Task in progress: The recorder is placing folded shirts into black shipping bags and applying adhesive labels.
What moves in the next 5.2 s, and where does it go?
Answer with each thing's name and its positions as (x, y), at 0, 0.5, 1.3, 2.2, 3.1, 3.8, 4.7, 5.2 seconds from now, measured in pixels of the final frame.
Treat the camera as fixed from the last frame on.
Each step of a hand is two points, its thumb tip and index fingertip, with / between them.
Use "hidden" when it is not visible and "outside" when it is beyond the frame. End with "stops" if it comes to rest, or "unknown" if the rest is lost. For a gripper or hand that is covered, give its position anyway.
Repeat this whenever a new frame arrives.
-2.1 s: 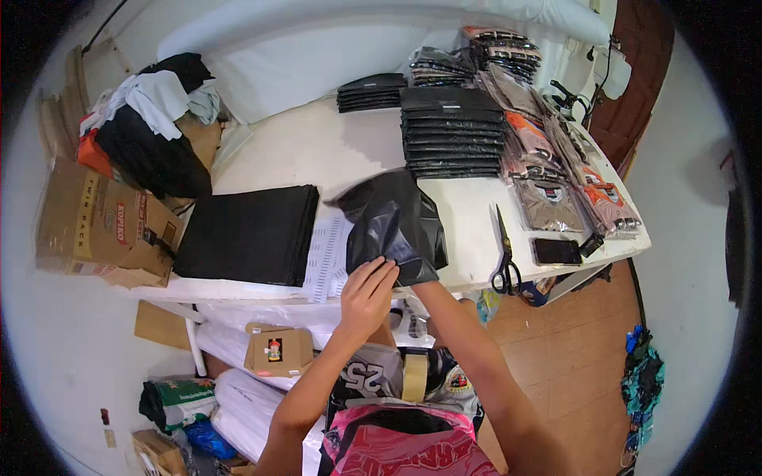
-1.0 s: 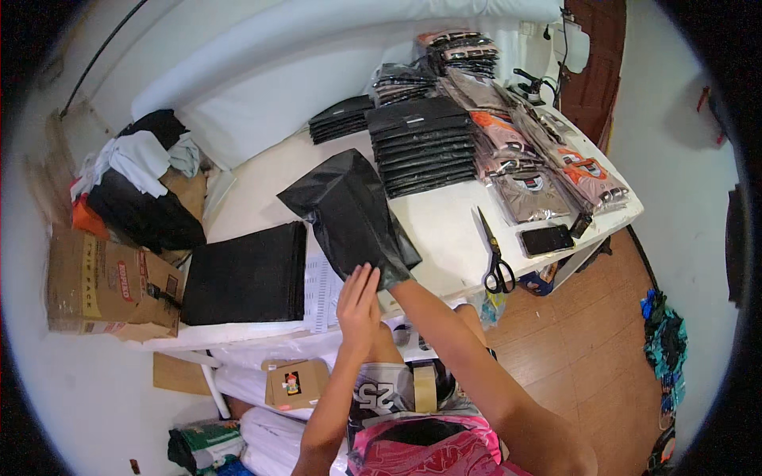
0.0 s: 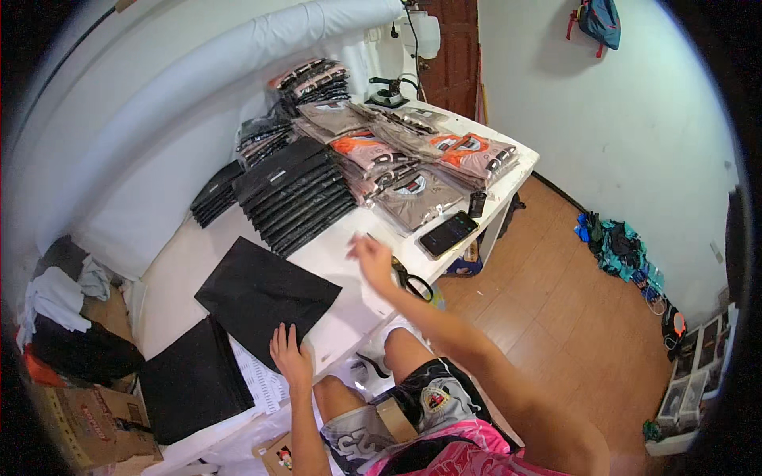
black plastic shipping bag: (267, 297) (262, 299) (263, 300) (267, 299) (273, 287) (280, 283) (272, 300) (265, 306)
folded beige shirt in clear wrap: (417, 199) (407, 198) (406, 212) (343, 328) (330, 290) (328, 295) (337, 305) (333, 292)
left hand: (300, 345)/(292, 327) (298, 347)/(291, 332) (303, 342)/(296, 331) (302, 327)/(299, 312) (307, 318)/(300, 299) (310, 335)/(293, 316) (309, 363)/(294, 330) (322, 308)/(306, 295)
right hand: (358, 238)/(349, 246) (424, 189)/(437, 205) (418, 209)/(419, 205) (364, 317)/(355, 319) (328, 291)/(326, 283) (315, 310)/(327, 298) (324, 316)/(321, 302) (311, 315)/(310, 310)

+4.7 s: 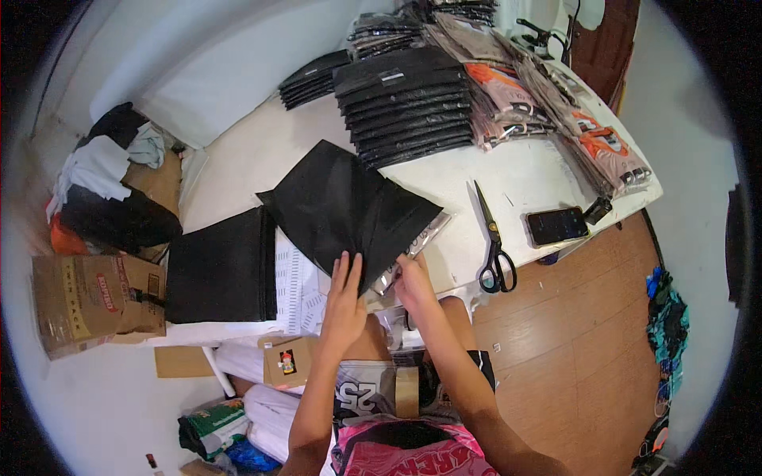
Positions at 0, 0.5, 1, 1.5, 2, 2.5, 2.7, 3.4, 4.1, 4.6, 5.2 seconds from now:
black plastic shipping bag: (345, 214) (334, 216) (340, 214) (361, 217) (364, 229) (367, 226) (362, 224) (357, 209) (338, 180) (381, 141) (385, 164)
folded beige shirt in clear wrap: (414, 246) (416, 230) (421, 226) hidden hidden hidden hidden hidden hidden hidden hidden
left hand: (356, 298)/(357, 257) (397, 244)/(385, 221) (404, 241)/(397, 229) (421, 266)/(423, 241) (328, 296)/(332, 271) (342, 298)/(345, 285) (332, 288)/(336, 276) (285, 236)/(290, 223) (199, 162)/(206, 140) (253, 112)/(262, 103) (369, 209)/(367, 190)
right hand: (395, 252)/(398, 234) (381, 245)/(382, 237) (384, 247)/(384, 236) (390, 247)/(390, 234) (424, 266)/(422, 268) (446, 210)/(447, 200) (446, 210)/(443, 202) (449, 161)/(449, 160) (501, 24)/(495, 30) (439, 28)/(437, 21) (376, 212)/(390, 188)

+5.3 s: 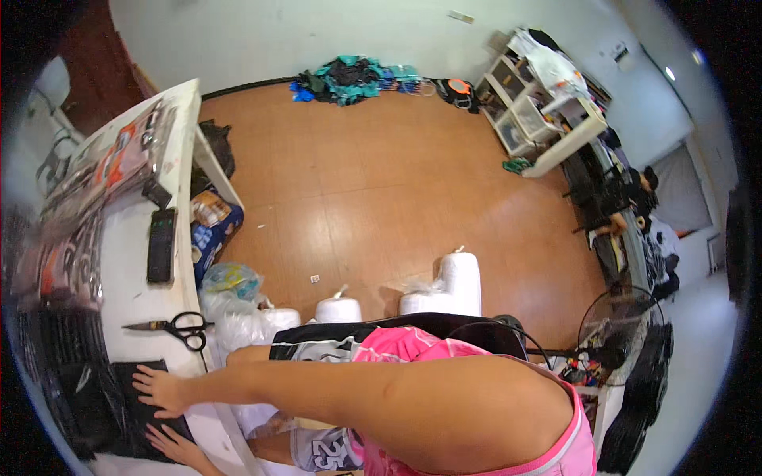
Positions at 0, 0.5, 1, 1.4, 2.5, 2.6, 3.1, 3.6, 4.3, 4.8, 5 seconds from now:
black plastic shipping bag: (113, 407) (134, 374) (140, 365) (143, 366) (139, 408) stops
left hand: (164, 423)/(148, 420) (169, 434)/(155, 436) (172, 430)/(156, 429) (177, 429)/(159, 426) (164, 411)/(148, 419) (162, 409)/(149, 421) unknown
right hand: (162, 416)/(141, 394) (158, 416)/(145, 395) (168, 425)/(149, 409) (172, 427)/(151, 412) (160, 407)/(139, 398) (159, 405)/(138, 393) (159, 404)/(137, 390) (157, 404)/(136, 386) (170, 406)/(146, 390) (167, 406)/(142, 391) (166, 405)/(140, 386)

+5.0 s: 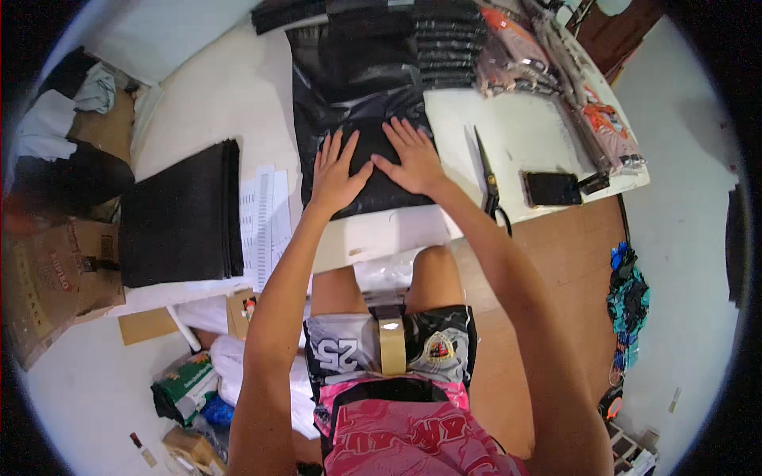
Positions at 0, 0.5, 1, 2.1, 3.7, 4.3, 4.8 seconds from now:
black plastic shipping bag: (363, 119) (363, 127) (366, 126) (372, 118) (369, 166) (369, 171) (373, 173)
left hand: (369, 166)/(352, 133) (305, 126)/(298, 127) (305, 128)/(304, 133) (313, 119)/(311, 117) (292, 202)/(307, 194) (292, 186)/(301, 184) (308, 188)/(311, 174)
right hand: (376, 159)/(389, 124) (416, 110)/(419, 107) (423, 113)/(428, 110) (428, 114)/(431, 107) (445, 147)/(437, 142) (444, 177)/(437, 169) (449, 177)/(441, 162)

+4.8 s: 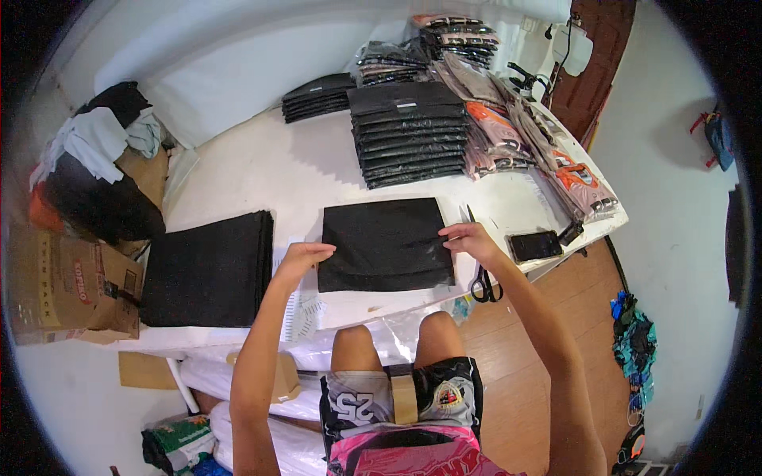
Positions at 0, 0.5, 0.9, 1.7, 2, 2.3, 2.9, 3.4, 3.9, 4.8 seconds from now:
left hand: (330, 256)/(333, 246) (325, 243)/(325, 229) (321, 206)/(319, 199) (323, 253)/(319, 248) (321, 251)/(321, 256) (324, 255)/(324, 260) (331, 273)/(327, 277) (376, 217)/(370, 204) (378, 241)/(365, 219) (326, 339)/(324, 335)
right hand: (447, 246)/(440, 234) (450, 230)/(444, 217) (447, 194)/(447, 188) (449, 250)/(450, 240) (448, 241)/(447, 242) (447, 248)/(445, 248) (448, 254)/(449, 255) (397, 213)/(403, 199) (390, 234)/(402, 210) (488, 278)/(498, 258)

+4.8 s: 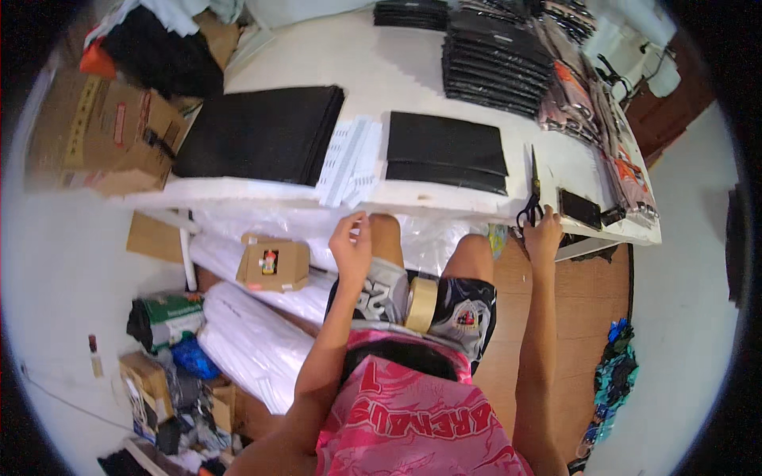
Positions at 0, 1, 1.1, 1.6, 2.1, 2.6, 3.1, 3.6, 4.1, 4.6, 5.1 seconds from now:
large black-handled scissors: (535, 193) (516, 318) (511, 308) (491, 317) (450, 335) (451, 333) (450, 332) stops
short strip of white printed labels: (362, 188) (358, 177) (358, 183) (435, 206) (441, 265) (445, 259) (445, 277) (446, 282) (445, 281) (442, 276) (440, 275)
left hand: (365, 220)/(364, 216) (363, 178)/(357, 166) (363, 175)/(357, 164) (427, 211)/(407, 167) (422, 257)/(407, 230) (433, 264)/(414, 231) (433, 275)/(424, 248) (440, 277)/(432, 250) (431, 278)/(425, 248) stops
right hand: (530, 222)/(545, 207) (470, 283)/(475, 284) (461, 295)/(468, 296) (443, 345)/(450, 327) (409, 397)/(428, 364) (411, 403)/(429, 363) (412, 402)/(430, 366) (409, 399)/(432, 367) (409, 397)/(432, 367) (407, 395)/(434, 368) (404, 384)/(436, 367)

